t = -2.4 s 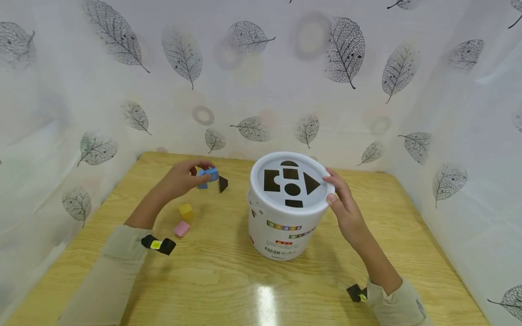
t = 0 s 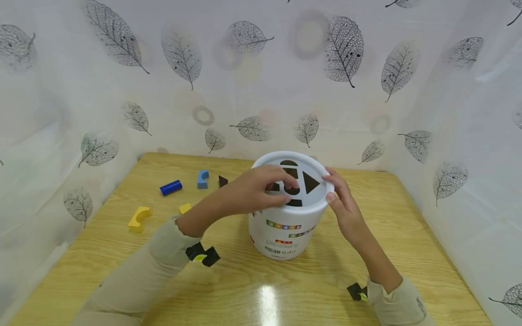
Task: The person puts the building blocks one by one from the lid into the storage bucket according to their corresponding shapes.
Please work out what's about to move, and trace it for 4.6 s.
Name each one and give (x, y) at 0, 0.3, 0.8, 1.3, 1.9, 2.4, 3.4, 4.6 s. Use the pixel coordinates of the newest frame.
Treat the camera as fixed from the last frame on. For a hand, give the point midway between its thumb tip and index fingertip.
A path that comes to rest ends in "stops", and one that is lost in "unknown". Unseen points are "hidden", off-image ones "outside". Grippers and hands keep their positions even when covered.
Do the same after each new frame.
light blue arch block: (202, 179) (202, 179) (202, 179) (202, 179) (202, 179) (202, 179) (204, 180) (215, 170)
left hand: (291, 194) (275, 185) (235, 170) (216, 168) (204, 170) (204, 172) (207, 179) (219, 169)

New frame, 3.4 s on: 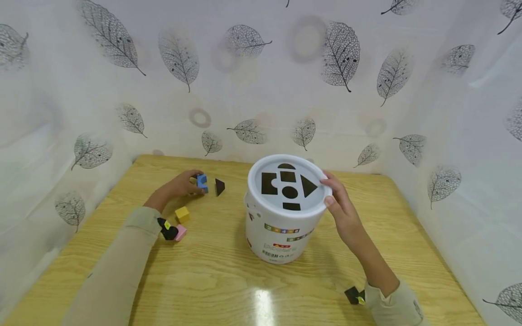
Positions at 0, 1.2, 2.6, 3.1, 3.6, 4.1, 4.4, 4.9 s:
light blue arch block: (201, 183) (214, 173) (268, 176) (271, 179) (272, 180) (271, 184) hidden hidden
left hand: (203, 182) (216, 172) (269, 175) (274, 178) (274, 179) (274, 180) (269, 177) (234, 172)

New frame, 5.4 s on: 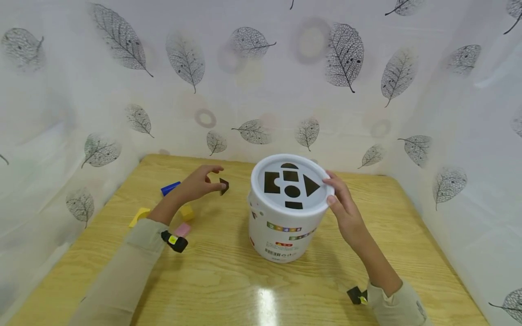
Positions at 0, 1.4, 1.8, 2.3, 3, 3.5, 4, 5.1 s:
dark brown triangular block: (223, 187) (223, 186) (223, 186) (224, 184) (225, 178) (230, 165) (270, 161) (315, 180)
left hand: (224, 177) (222, 186) (223, 185) (223, 184) (224, 177) (228, 164) (266, 163) (313, 179)

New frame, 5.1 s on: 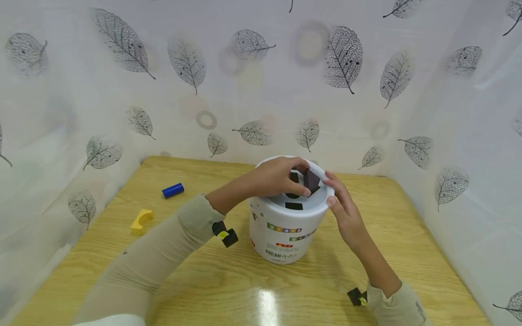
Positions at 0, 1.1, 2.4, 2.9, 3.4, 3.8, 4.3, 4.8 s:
left hand: (310, 180) (307, 175) (185, 176) (178, 183) (181, 185) stops

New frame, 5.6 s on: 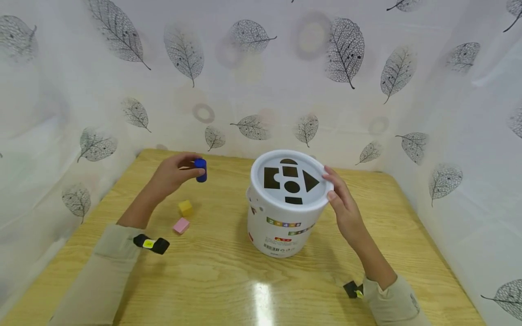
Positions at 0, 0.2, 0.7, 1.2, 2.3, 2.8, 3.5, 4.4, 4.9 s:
dark blue cylinder block: (201, 170) (211, 165) (243, 159) (280, 170) (290, 179) (291, 188) hidden hidden hidden
left hand: (201, 165) (211, 160) (244, 154) (282, 166) (294, 175) (293, 177) (228, 173) (183, 200) (184, 207)

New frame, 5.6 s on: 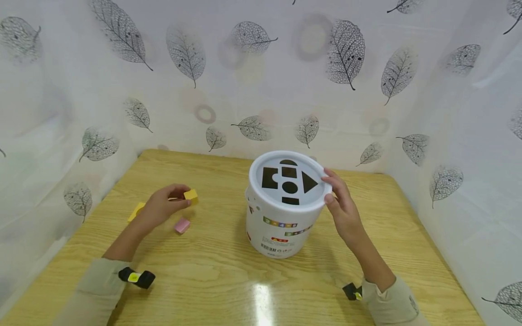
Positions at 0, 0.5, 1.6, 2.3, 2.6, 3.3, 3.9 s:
yellow cube block: (191, 197) (214, 176) (290, 164) (290, 167) hidden hidden hidden
left hand: (190, 196) (213, 175) (289, 163) (289, 166) (287, 164) (239, 166) (192, 195)

